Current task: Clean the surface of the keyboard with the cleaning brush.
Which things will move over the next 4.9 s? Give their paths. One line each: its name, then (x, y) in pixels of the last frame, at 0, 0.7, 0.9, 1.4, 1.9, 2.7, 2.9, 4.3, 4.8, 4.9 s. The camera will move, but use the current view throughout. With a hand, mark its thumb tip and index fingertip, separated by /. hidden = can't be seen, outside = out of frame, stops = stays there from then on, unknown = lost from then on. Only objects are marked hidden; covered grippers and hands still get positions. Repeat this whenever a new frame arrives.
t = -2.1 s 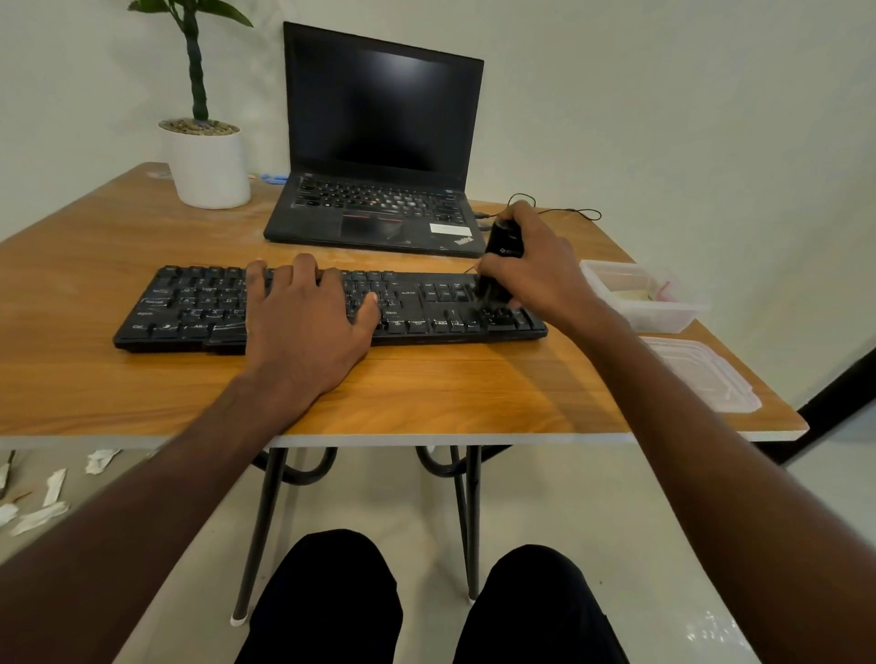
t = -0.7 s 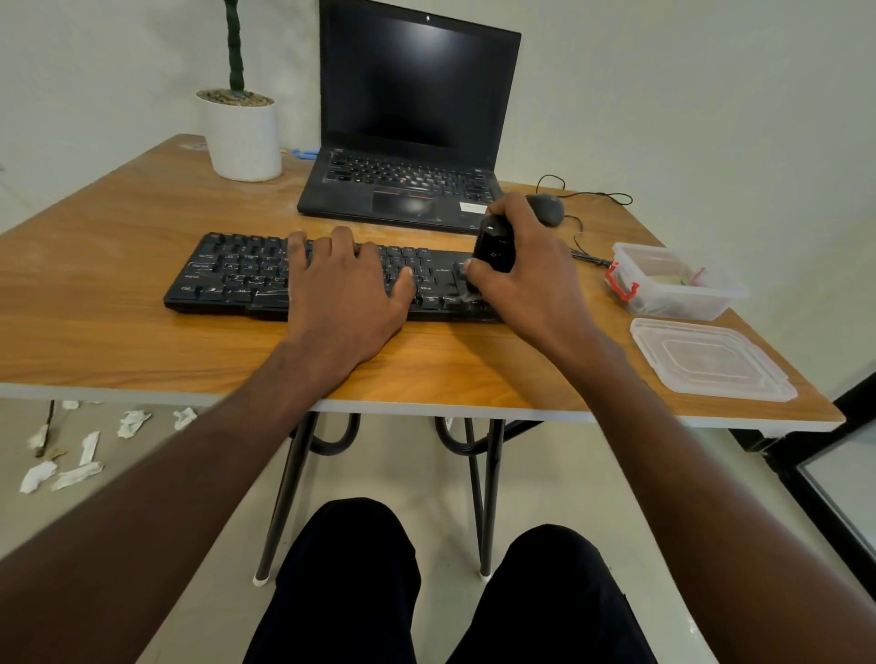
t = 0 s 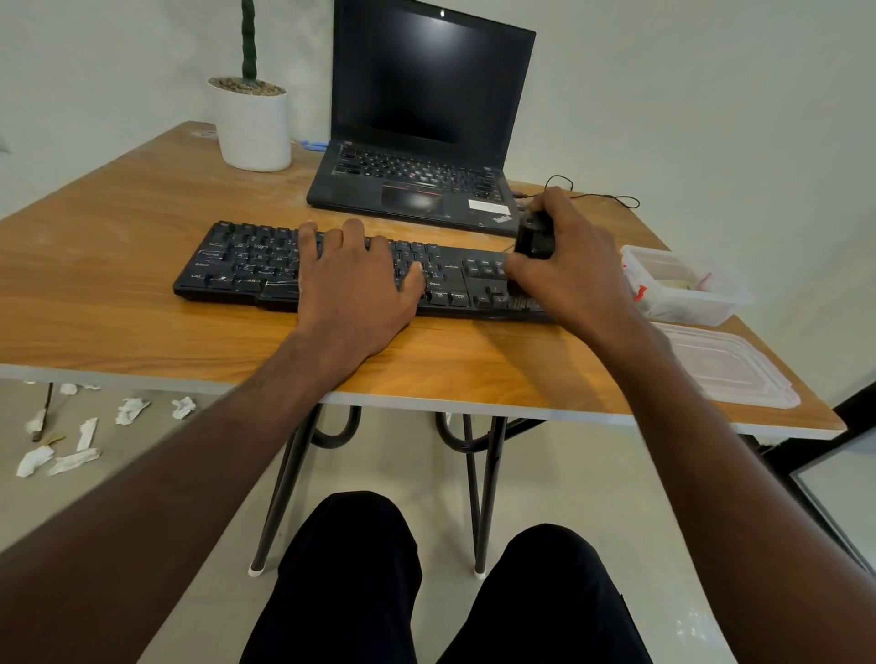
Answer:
black cleaning brush: (531, 246) (485, 250) (533, 250) (512, 246) (522, 258) (433, 249) (332, 204) (252, 179) (282, 170) (268, 172)
left hand: (416, 263)/(372, 252) (418, 262)/(373, 251) (418, 263)/(373, 250) (412, 253)/(379, 244) (243, 209)/(215, 203) (255, 311)/(227, 206) (261, 315)/(223, 205) stops
right hand: (507, 252)/(527, 209) (462, 253)/(480, 212) (508, 256)/(528, 213) (482, 249)/(517, 213) (498, 249)/(538, 220) (403, 247)/(451, 206) (301, 200)/(357, 161) (223, 189)/(241, 154) (250, 171)/(268, 147) (244, 176)/(259, 152)

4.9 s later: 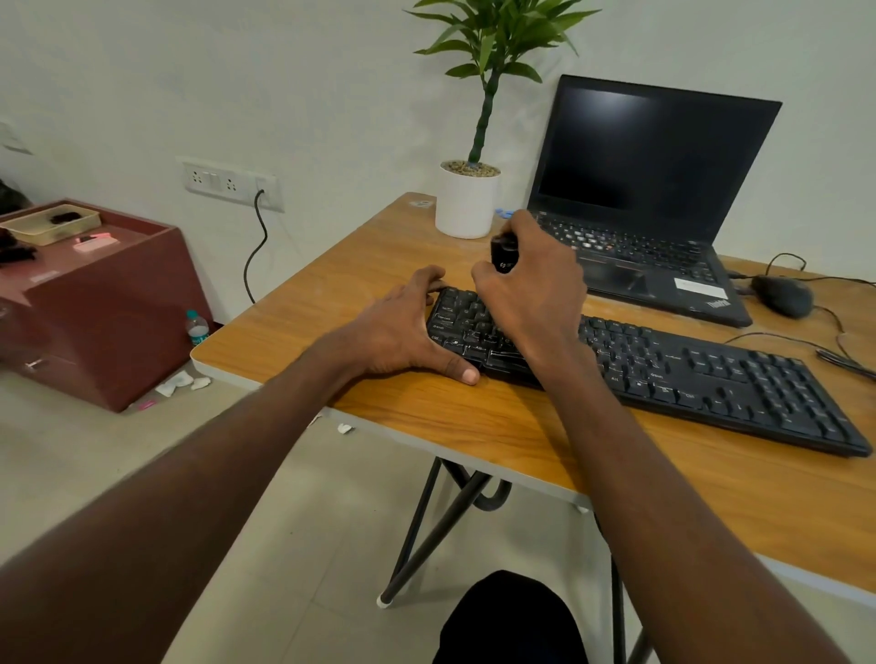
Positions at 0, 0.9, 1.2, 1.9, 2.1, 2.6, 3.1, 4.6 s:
black cleaning brush: (504, 256) (502, 270) (528, 256) (506, 269) (499, 265) (536, 253) (522, 266) (525, 276)
right hand: (483, 259)/(500, 238) (487, 255)/(503, 238) (502, 256)/(515, 239) (484, 243)/(523, 221) (474, 250)/(507, 220) (510, 254)/(531, 230) (511, 257)/(522, 234) (505, 270)/(512, 246)

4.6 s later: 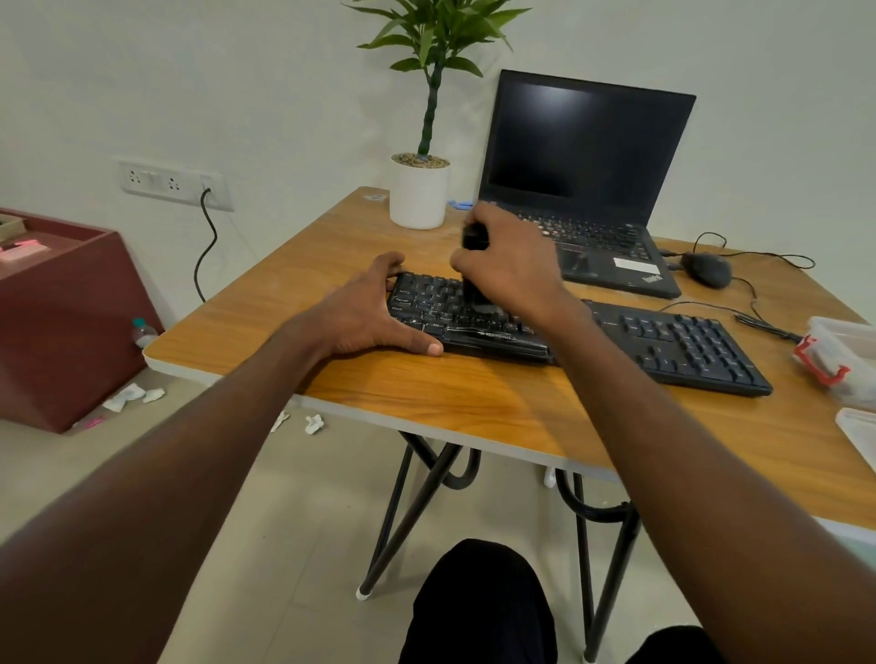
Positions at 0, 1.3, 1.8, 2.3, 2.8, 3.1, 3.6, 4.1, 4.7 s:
black cleaning brush: (475, 257) (519, 261) (551, 266) (602, 283) (605, 287) (631, 296) (637, 300) (649, 315) (644, 306)
right hand: (456, 253)/(462, 230) (508, 258)/(513, 237) (536, 255)/(544, 235) (595, 256)/(605, 240) (595, 260)/(605, 241) (608, 264)/(618, 251) (619, 264)/(638, 257) (630, 284)/(653, 269) (636, 276)/(662, 261)

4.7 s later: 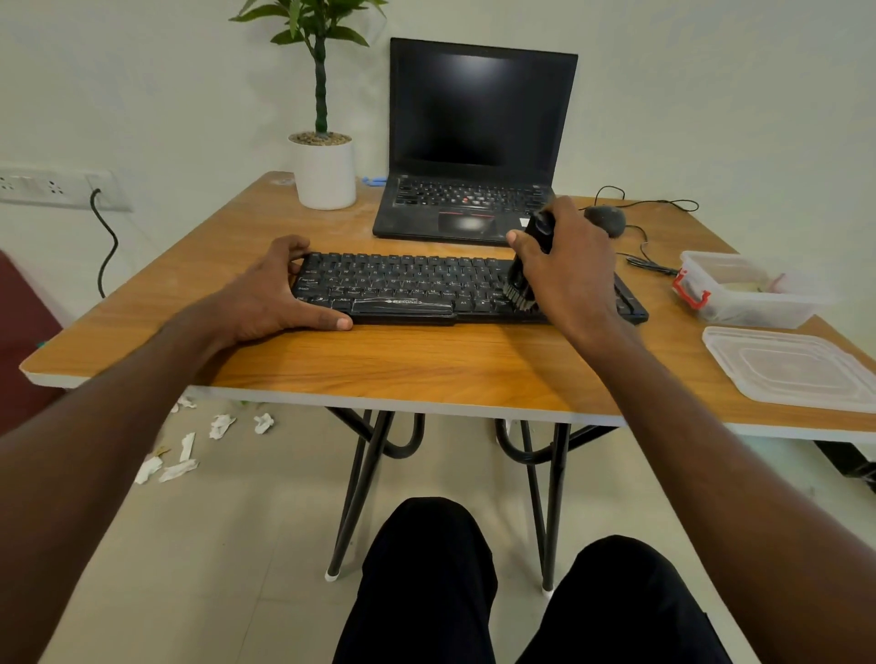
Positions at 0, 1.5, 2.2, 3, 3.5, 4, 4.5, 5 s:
black cleaning brush: (528, 257) (508, 252) (508, 250) (340, 225) (308, 229) (299, 212) (317, 235) (311, 234)
left hand: (346, 321)/(314, 243) (347, 322)/(313, 245) (347, 321)/(314, 245) (339, 329)/(308, 235) stops
right hand: (515, 230)/(539, 213) (488, 223)/(513, 206) (480, 231)/(506, 214) (322, 200)/(337, 176) (288, 215)/(309, 187) (282, 222)/(297, 189) (291, 227)/(304, 195) (294, 222)/(308, 195)

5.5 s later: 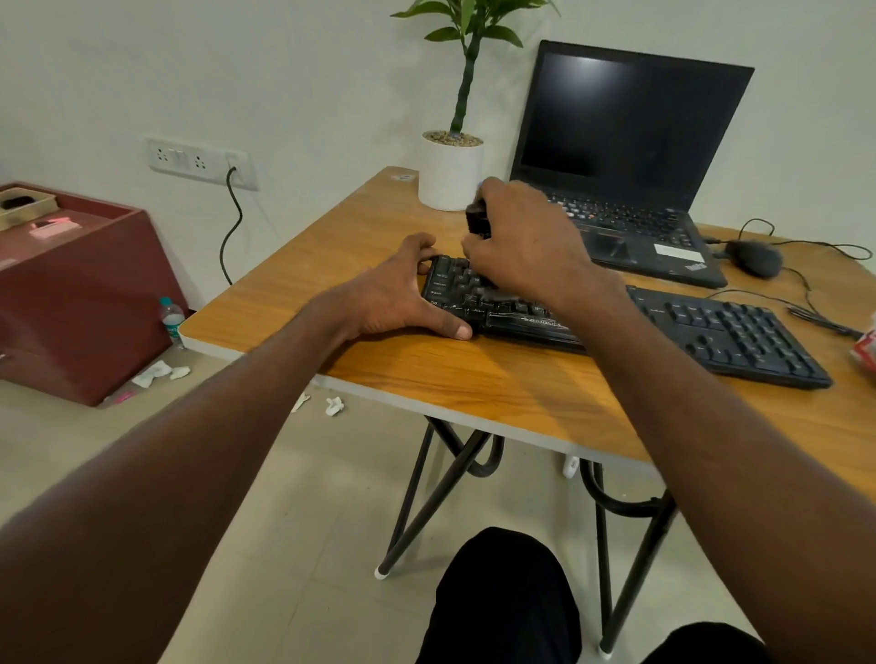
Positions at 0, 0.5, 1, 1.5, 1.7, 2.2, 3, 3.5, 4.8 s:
black cleaning brush: (479, 230) (482, 241) (447, 232) (494, 245) (550, 240) (542, 252) (625, 249) (630, 268) (711, 271)
right hand: (467, 238)/(481, 202) (468, 234)/(483, 203) (430, 214)/(447, 192) (479, 242)/(494, 210) (521, 246)/(542, 212) (517, 249)/(529, 221) (602, 247)/(621, 222) (615, 257)/(629, 233) (687, 278)/(710, 242)

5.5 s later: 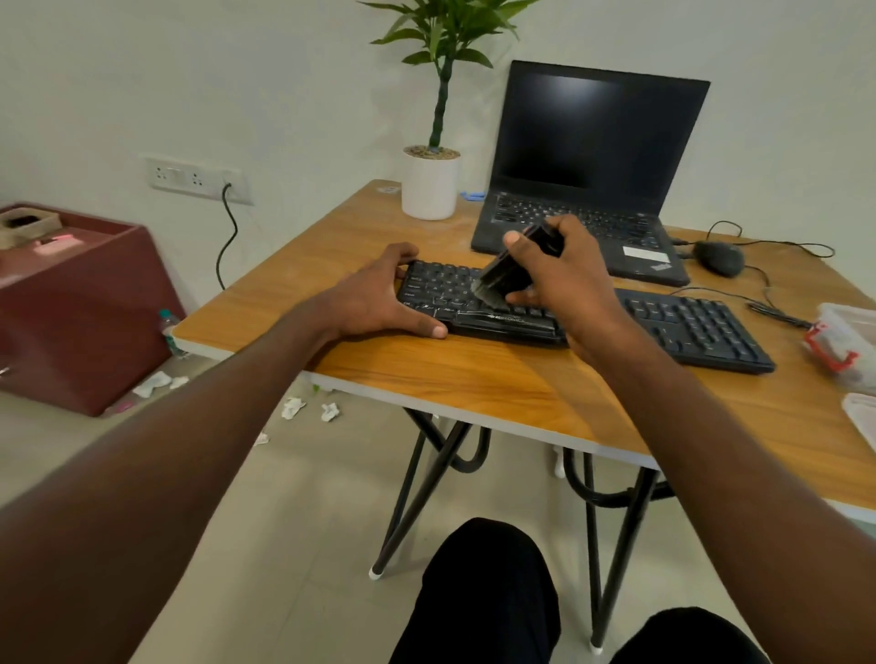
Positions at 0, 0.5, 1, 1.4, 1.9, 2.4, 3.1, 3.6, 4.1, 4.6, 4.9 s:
black cleaning brush: (517, 263) (442, 233) (428, 227) (437, 228) (471, 239) (465, 247) (458, 252) (500, 254) (535, 269) (563, 263) (552, 265)
left hand: (444, 334)/(419, 252) (442, 334)/(418, 253) (442, 332)/(414, 243) (440, 334)/(408, 238) (440, 335)/(414, 242) (441, 332)/(414, 247) (440, 333)/(414, 249) (442, 329)/(428, 261) stops
right hand: (510, 234)/(524, 230) (423, 243)/(435, 215) (411, 233)/(427, 207) (419, 239)/(436, 212) (451, 238)/(466, 214) (442, 251)/(456, 227) (443, 234)/(462, 217) (485, 242)/(501, 229) (519, 254)/(536, 234) (538, 268)/(559, 244) (528, 272)/(548, 246)

